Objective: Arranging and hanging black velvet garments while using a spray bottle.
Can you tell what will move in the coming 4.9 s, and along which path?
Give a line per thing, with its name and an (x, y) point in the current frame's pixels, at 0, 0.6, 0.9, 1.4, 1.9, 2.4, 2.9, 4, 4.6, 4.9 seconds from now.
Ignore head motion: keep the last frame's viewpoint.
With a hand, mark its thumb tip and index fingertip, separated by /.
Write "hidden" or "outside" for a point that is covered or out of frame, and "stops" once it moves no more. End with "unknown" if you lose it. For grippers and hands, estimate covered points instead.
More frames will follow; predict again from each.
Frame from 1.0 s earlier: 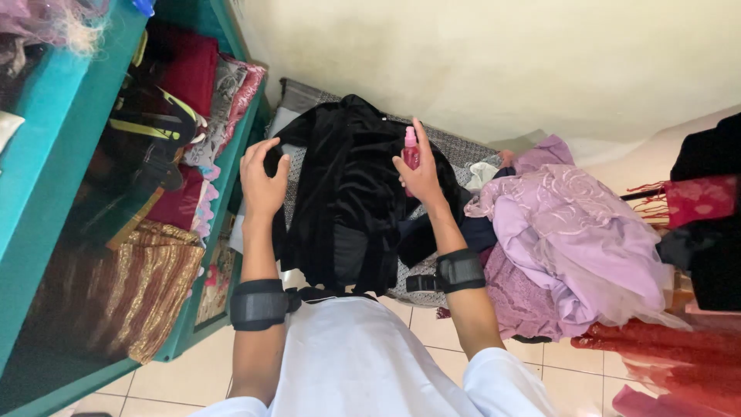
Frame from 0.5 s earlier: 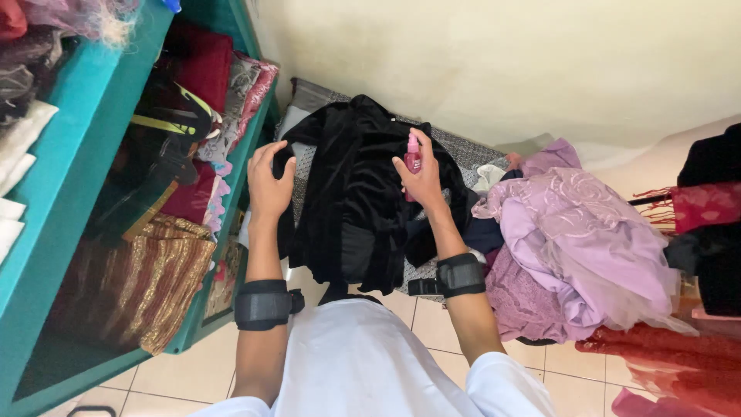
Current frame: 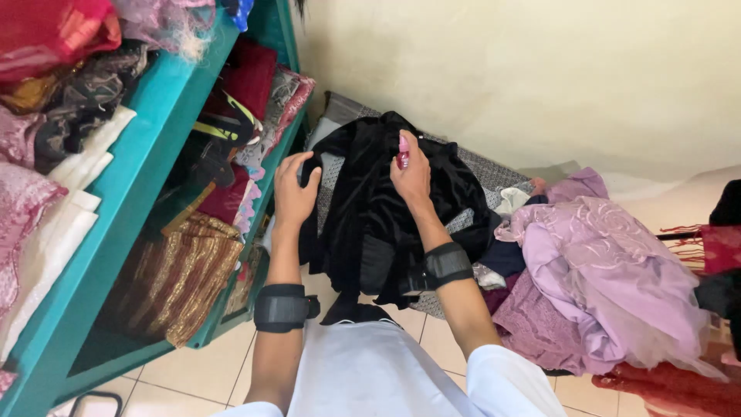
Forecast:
pink spray bottle: (403, 155) (390, 152) (384, 150) (379, 157) (377, 174) (343, 202) (324, 239) (317, 248) (328, 206) (344, 205)
left hand: (319, 168)/(311, 152) (330, 169)/(324, 150) (330, 169)/(326, 150) (319, 172)/(314, 152) (309, 176)/(304, 156) (296, 192)/(291, 172) (282, 232)/(277, 212) (273, 260)/(267, 239) (289, 211)/(283, 193) (301, 195)/(295, 178)
right hand: (397, 157)/(406, 127) (383, 159)/(392, 129) (377, 156)/(386, 128) (373, 163)/(382, 137) (371, 178)/(382, 150) (336, 206)/(345, 177) (317, 246)/(325, 217) (312, 253)/(321, 226) (322, 212)/(330, 186) (338, 211)/(348, 184)

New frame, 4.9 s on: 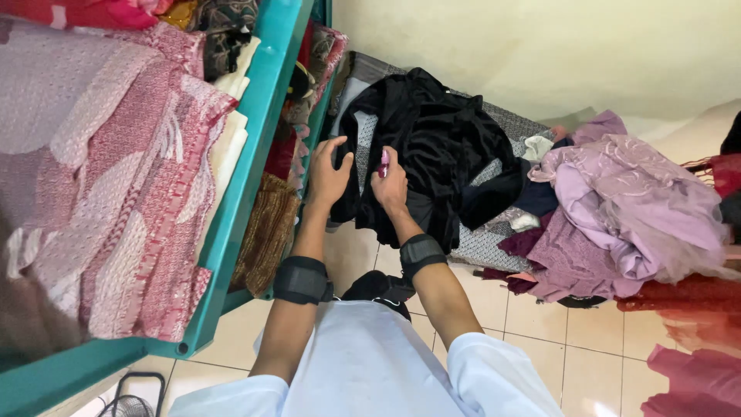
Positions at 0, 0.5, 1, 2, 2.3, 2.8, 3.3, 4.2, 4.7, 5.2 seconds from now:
pink spray bottle: (383, 167) (438, 153) (485, 130) (530, 134) (545, 128) (543, 116) (534, 127) (528, 121) stops
left hand: (350, 156)/(343, 139) (376, 140)/(370, 126) (403, 138)/(396, 124) (409, 133)/(402, 119) (420, 133)/(415, 118) (404, 151)/(397, 137) (405, 147)/(396, 134) (331, 144)/(318, 131) (303, 157)/(290, 147) (304, 185)/(289, 177)
right hand: (377, 173)/(386, 146) (427, 159)/(442, 129) (470, 139)/(483, 112) (516, 143)/(529, 119) (523, 133)/(546, 110) (523, 122)/(566, 91) (521, 126)/(550, 101) (368, 115)/(371, 104) (287, 111)/(282, 116) (297, 104)/(291, 104)

